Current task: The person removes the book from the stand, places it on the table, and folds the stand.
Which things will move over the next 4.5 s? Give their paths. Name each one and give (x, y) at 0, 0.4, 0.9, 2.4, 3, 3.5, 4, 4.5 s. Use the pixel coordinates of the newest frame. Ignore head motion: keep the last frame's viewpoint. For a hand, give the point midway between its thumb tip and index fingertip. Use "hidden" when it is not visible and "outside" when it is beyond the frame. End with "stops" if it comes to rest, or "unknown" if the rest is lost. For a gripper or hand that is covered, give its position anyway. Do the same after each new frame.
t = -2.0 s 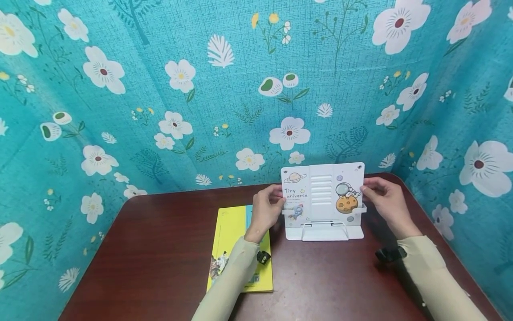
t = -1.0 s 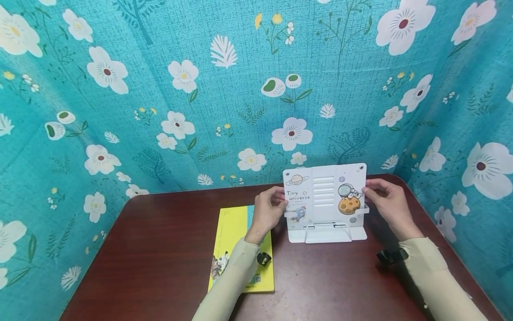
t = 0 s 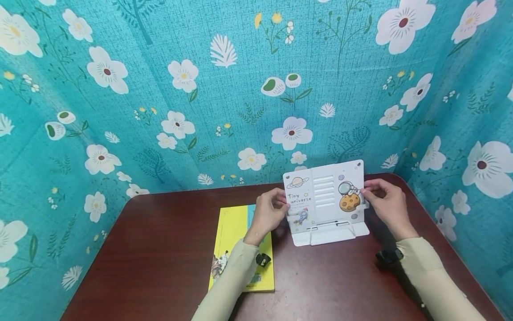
white folding book stand: (325, 203) (326, 204) (327, 205) (328, 207) (329, 208) (330, 211) stops
left hand: (294, 202) (295, 205) (297, 207) (308, 221) (313, 224) (320, 232) (325, 236) (334, 239)
right hand: (368, 187) (368, 188) (365, 188) (354, 192) (350, 194) (347, 195) (342, 196) (339, 198)

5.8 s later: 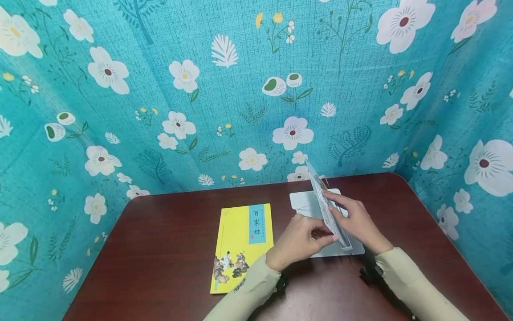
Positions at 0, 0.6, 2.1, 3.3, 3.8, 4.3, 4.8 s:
white folding book stand: (327, 214) (321, 210) stops
left hand: (342, 235) (338, 228) (313, 207) (319, 208) (318, 209) (317, 212) (316, 213)
right hand: (331, 201) (329, 203) (330, 215) (331, 219) (329, 222) (331, 222) (337, 219)

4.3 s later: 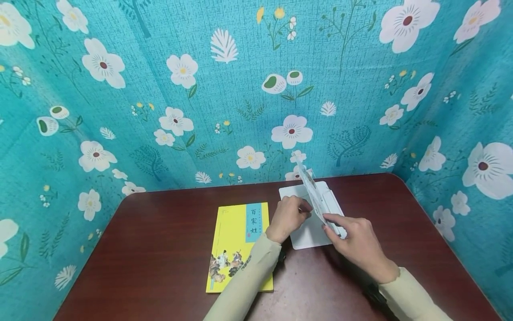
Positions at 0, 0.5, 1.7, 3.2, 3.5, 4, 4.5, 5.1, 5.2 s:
left hand: (315, 212) (314, 213) (309, 217) (308, 216) (308, 215) (308, 203) (289, 182) (289, 187) (289, 188)
right hand: (329, 222) (335, 219) (342, 216) (339, 218) (338, 218) (336, 220) (331, 227) (326, 234) (326, 235)

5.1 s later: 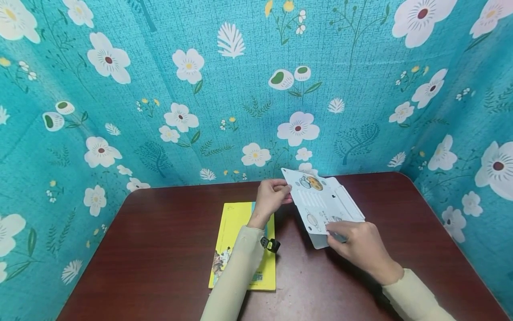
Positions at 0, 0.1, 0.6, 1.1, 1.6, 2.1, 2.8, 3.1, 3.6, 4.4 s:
white folding book stand: (323, 207) (324, 207) (329, 211) (330, 214) (330, 216) stops
left hand: (295, 185) (295, 186) (296, 191) (295, 196) (292, 202) (291, 206) stops
right hand: (333, 233) (332, 235) (327, 240) (323, 244) (323, 247) (325, 248) (326, 249) (326, 248) (331, 249) (343, 252)

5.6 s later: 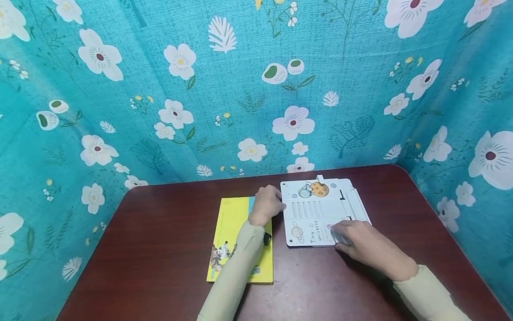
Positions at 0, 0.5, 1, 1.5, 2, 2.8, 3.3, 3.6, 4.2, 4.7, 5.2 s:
right hand: (338, 240) (336, 215) (334, 194) (333, 182) (335, 179) (328, 175) (328, 178) (328, 179) (328, 180) (330, 181) (336, 187)

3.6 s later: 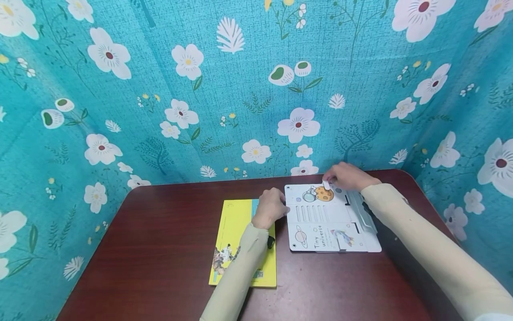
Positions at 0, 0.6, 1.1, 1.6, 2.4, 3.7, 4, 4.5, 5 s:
right hand: (332, 181) (332, 183) (333, 183) (339, 190) (349, 199) (361, 206) (358, 208) (355, 212) (355, 214)

